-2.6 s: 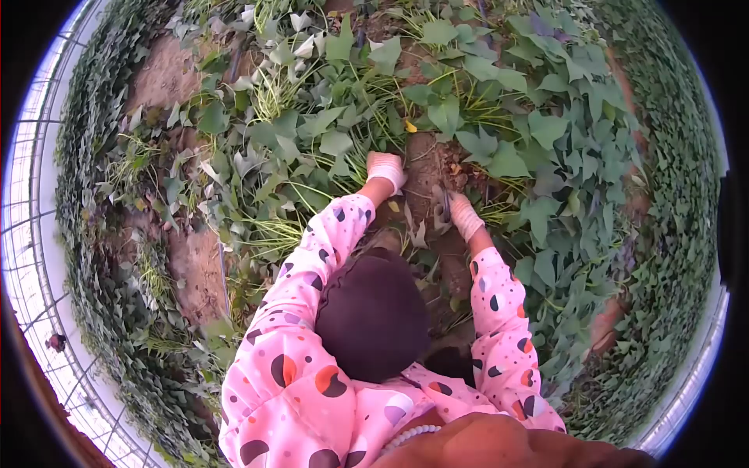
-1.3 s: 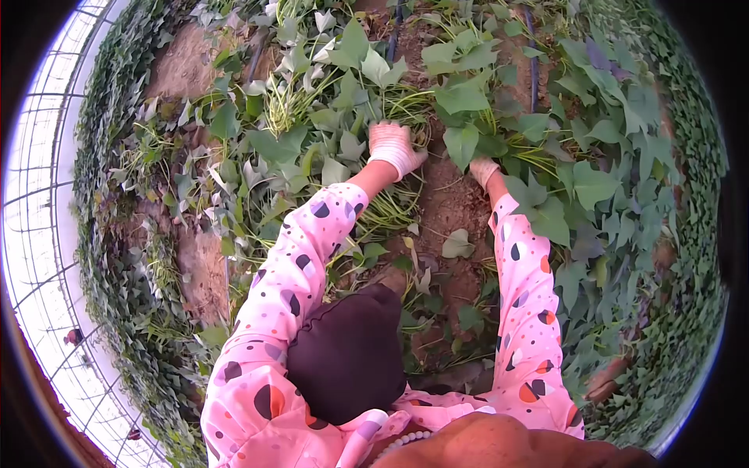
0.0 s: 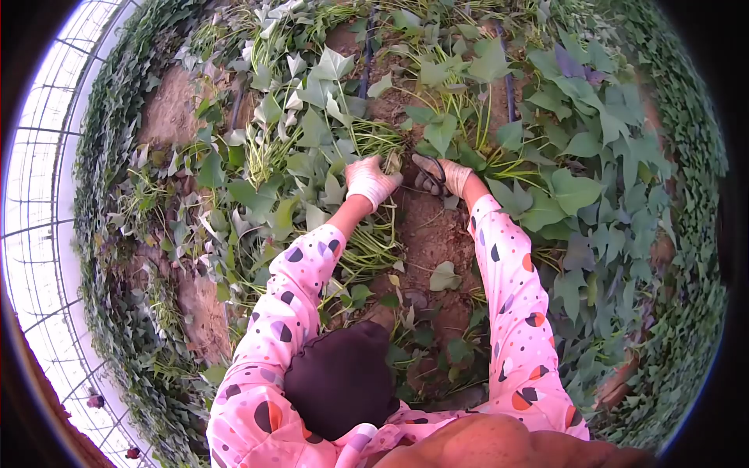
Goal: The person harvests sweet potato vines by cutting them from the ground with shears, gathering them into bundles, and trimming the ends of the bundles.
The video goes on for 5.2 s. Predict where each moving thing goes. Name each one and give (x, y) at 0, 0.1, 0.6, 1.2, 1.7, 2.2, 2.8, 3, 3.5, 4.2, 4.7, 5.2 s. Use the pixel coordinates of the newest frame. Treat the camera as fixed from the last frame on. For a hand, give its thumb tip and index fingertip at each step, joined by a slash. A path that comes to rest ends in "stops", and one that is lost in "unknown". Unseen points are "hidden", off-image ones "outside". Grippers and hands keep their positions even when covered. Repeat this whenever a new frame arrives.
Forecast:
dark metal shears: (428, 175) (428, 175) (454, 202) (442, 265) (428, 264) (419, 257) (411, 289) (412, 287) (415, 286) (409, 304) (421, 266) (402, 293)
bundle of sweet potato vines: (349, 143) (351, 144) (315, 172) (221, 190) (337, 197) (328, 199) (321, 215) (326, 239) (324, 236) (150, 199) (271, 192) (281, 198)
left hand: (398, 176)/(382, 168) (400, 178)/(384, 168) (313, 196)/(311, 189) (215, 191)/(206, 185) (382, 230)/(391, 220) (382, 226)/(385, 212) (356, 239)/(357, 229) (366, 270)/(367, 262) (364, 266)/(361, 259) (119, 209)/(120, 196) (259, 215)/(259, 195) (268, 224)/(271, 207)
right hand: (412, 156)/(417, 180) (410, 153)/(416, 180) (449, 174)/(445, 181) (438, 252)/(436, 266) (427, 261)/(441, 257) (422, 256)/(432, 250) (411, 274)/(403, 292) (409, 269)/(402, 290) (407, 283)/(408, 291) (409, 301)/(402, 303) (419, 255)/(410, 273) (396, 298)/(390, 289)

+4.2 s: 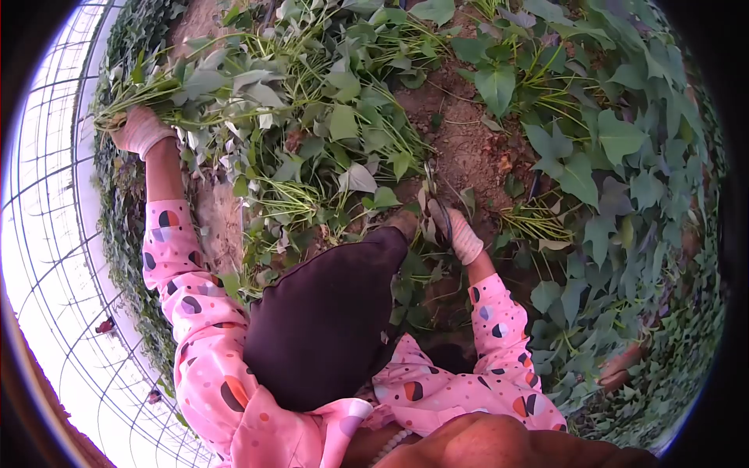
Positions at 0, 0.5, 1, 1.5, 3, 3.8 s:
dark metal shears: (434, 211) (452, 174) (428, 202) (432, 188) hidden (531, 453)
bundle of sweet potato vines: (170, 94) (297, 79) (308, 85) (318, 108) (155, 321) (237, 329)
left hand: (136, 106)/(138, 94) (283, 101)/(285, 82) (292, 110)/(296, 95) (351, 139)/(363, 126) (164, 316)/(156, 305) (255, 294)/(244, 272)
right hand: (435, 206)/(427, 209) (450, 161)/(438, 180) (421, 207)/(416, 197) (429, 167)/(413, 187) (372, 331)/(369, 303) (543, 465)/(528, 431)

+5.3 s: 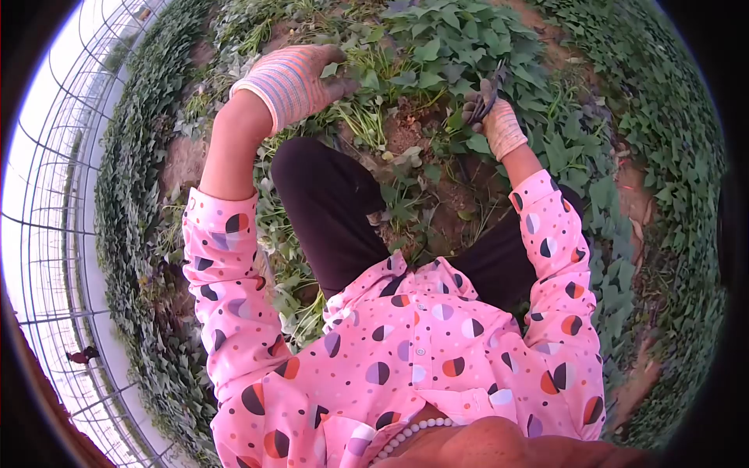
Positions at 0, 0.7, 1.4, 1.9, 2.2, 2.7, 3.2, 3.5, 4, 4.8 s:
dark metal shears: (490, 91) (485, 126) (406, 137) (390, 118) (395, 117) (411, 117) (409, 117) (396, 107) (400, 99) (388, 108)
bundle of sweet potato vines: hidden hidden hidden (338, 95) (335, 105) (355, 128) (353, 129) (332, 99) (337, 129) (346, 95)
left hand: (352, 81)/(335, 55) (382, 137)/(385, 129) (389, 101)/(394, 94) (364, 98)/(369, 90) (361, 105)/(366, 100) (401, 110)/(402, 118) (391, 115)/(394, 120) (320, 86)/(325, 91) (363, 130)/(368, 124) (369, 98)/(369, 99)
right hand: (483, 80)/(468, 98) (475, 123)/(475, 143) (398, 130)/(395, 140) (387, 107)/(382, 124) (387, 115)/(388, 125) (407, 120)/(417, 123) (403, 122)/(407, 123) (389, 107)/(395, 113) (397, 93)/(397, 108) (385, 101)/(384, 113)

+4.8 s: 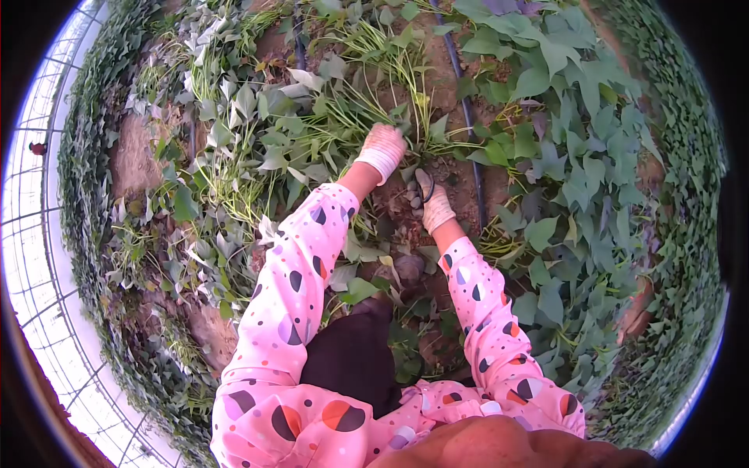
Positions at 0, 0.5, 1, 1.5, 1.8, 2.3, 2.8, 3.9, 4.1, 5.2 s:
dark metal shears: (419, 183) (415, 174) (461, 222) (481, 288) (476, 305) (457, 302) (448, 296) (465, 293) (461, 285) outside
bundle of sweet potato vines: (353, 131) (345, 131) (359, 134) (321, 198) (360, 197) (401, 184) (398, 196) (420, 204) (409, 205) (501, 432)
left hand: (392, 148)/(392, 146) (376, 171)/(383, 160) (365, 162)/(364, 151) (260, 171)/(271, 166) (408, 213)/(412, 204) (459, 226)/(472, 217) (444, 236)/(446, 232) (464, 237)/(464, 236) (447, 238)/(452, 237) outside/(622, 420)
right hand: (418, 169)/(410, 186) (417, 156)/(406, 178) (464, 208)/(450, 224) (477, 288)/(479, 286) (477, 306)/(484, 309) (457, 301)/(466, 303) (449, 288)/(459, 293) (468, 293)/(475, 303) (467, 284)/(473, 292) outside

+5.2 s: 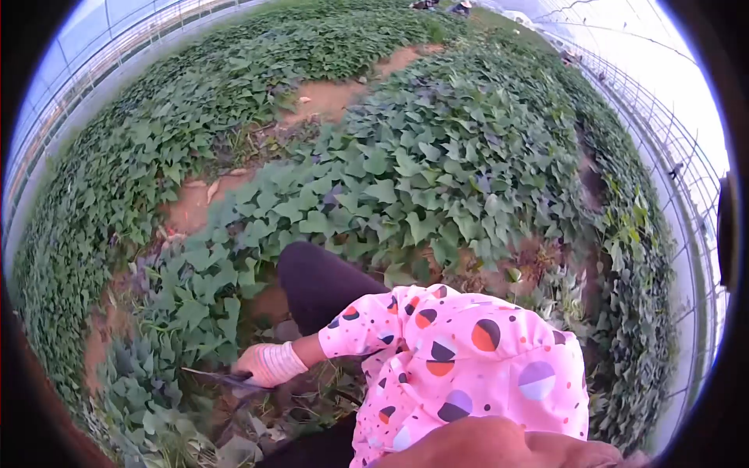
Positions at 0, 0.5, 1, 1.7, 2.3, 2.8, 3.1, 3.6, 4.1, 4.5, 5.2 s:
dark metal shears: (227, 378) (238, 356) (249, 351) (259, 363) (229, 323) (171, 339) (171, 351) (175, 360) (176, 358) (171, 339) (173, 334)
bundle of sweet potato vines: (222, 445) (279, 384) (292, 387) (299, 390) (282, 397) (240, 410) (243, 419) (248, 428) (249, 424) (243, 415) (239, 410)
left hand: outside/(154, 462) (225, 362)/(231, 348) (250, 371)/(232, 357) (243, 366)/(240, 360) (231, 381)/(223, 372) (218, 395)/(202, 384) (219, 398)/(200, 386) (219, 410)/(215, 398) (220, 412)/(208, 391) (199, 409)/(193, 394) (203, 407)/(188, 394)
right hand: (240, 399)/(244, 386) (246, 373)/(247, 359) (261, 377)/(253, 361) (257, 381)/(253, 372) (239, 349)/(237, 333) (184, 374)/(181, 363) (187, 386)/(186, 374) (187, 391)/(183, 383) (190, 390)/(187, 383) (180, 373)/(175, 366) (177, 368)/(175, 360)

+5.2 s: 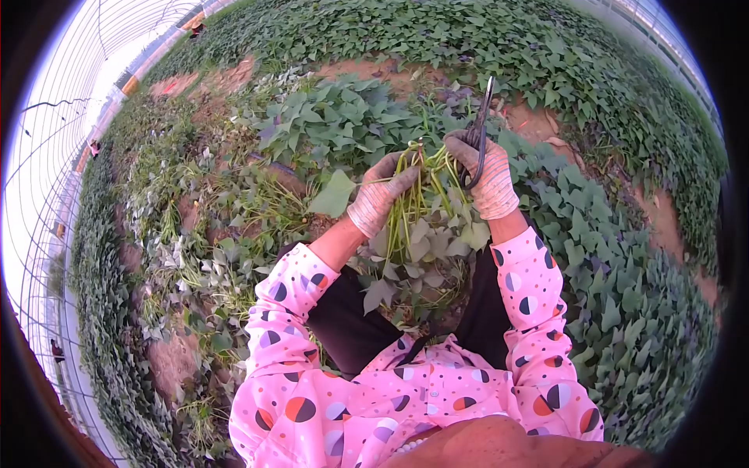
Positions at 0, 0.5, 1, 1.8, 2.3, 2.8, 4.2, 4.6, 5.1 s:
dark metal shears: (479, 135) (462, 139) (423, 204) hidden hidden (383, 177) (472, 162) (500, 144) (481, 147)
bundle of sweet potato vines: (419, 208) (419, 220) (395, 225) (377, 277) (327, 211) (362, 212) (425, 215) (418, 209) (420, 233)
left hand: (416, 171)/(416, 156) (435, 199)/(434, 176) (421, 184)/(420, 175) (351, 169)/(359, 172) (362, 156)/(375, 159) (379, 158)/(380, 155) (445, 154)/(438, 155) (429, 159)/(427, 155) (448, 173)/(452, 165)
right hand: (449, 141)/(451, 140) (436, 149)/(436, 149) (424, 206)/(438, 200) (291, 449)/(217, 292) outside/(178, 302) outside/(442, 147) (474, 170)/(478, 170) (483, 170)/(494, 163) (478, 163)/(483, 164)

